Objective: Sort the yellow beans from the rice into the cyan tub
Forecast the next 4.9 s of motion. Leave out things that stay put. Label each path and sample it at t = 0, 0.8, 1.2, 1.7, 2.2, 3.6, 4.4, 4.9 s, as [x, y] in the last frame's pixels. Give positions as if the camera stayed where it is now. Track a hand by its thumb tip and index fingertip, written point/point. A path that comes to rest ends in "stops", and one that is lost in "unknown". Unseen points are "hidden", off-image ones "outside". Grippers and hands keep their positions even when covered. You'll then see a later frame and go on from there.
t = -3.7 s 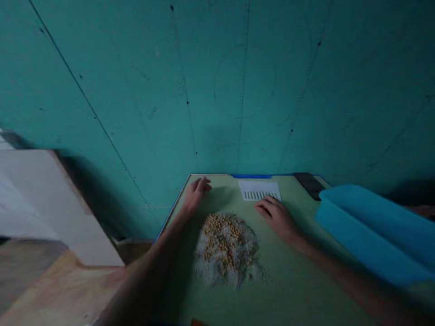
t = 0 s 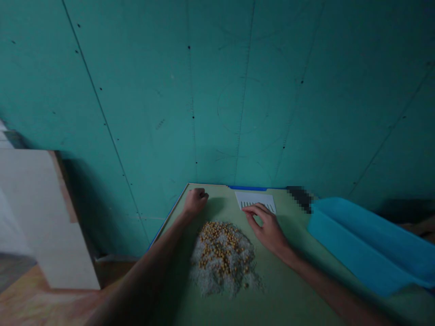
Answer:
right hand: [249, 214]/[243, 213] [228, 188]/[229, 192] [225, 191]/[225, 193] [242, 192]/[241, 190] [258, 207]/[254, 202] [257, 218]/[264, 211] [264, 201]/[265, 202] [262, 201]/[265, 203]

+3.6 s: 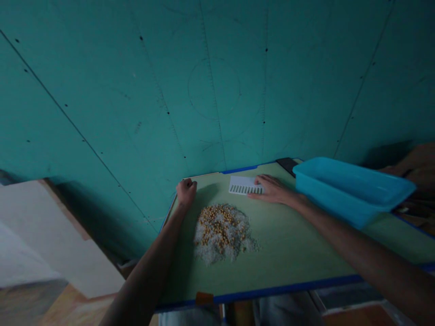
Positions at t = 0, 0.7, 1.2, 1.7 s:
white slotted plastic plate: [245, 185] [244, 176] [242, 174] [222, 174]
left hand: [194, 183]/[190, 189] [194, 184]/[190, 189] [194, 184]/[191, 189] [185, 179]/[188, 184]
right hand: [249, 194]/[255, 186] [252, 177]/[254, 178] [251, 178]/[254, 179] [228, 178]/[232, 180]

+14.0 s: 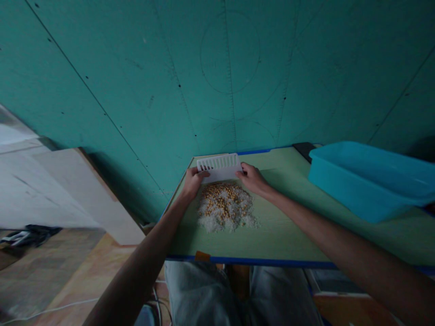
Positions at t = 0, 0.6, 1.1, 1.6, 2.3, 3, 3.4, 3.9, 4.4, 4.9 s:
white slotted plastic plate: [219, 168] [219, 168] [219, 167] [219, 168] [219, 167] [223, 165] [227, 164] [224, 167] stops
left hand: [209, 174]/[211, 172] [208, 174]/[211, 170] [208, 175]/[211, 171] [209, 174]/[211, 171] [210, 174]/[211, 170] [212, 171]/[210, 165] stops

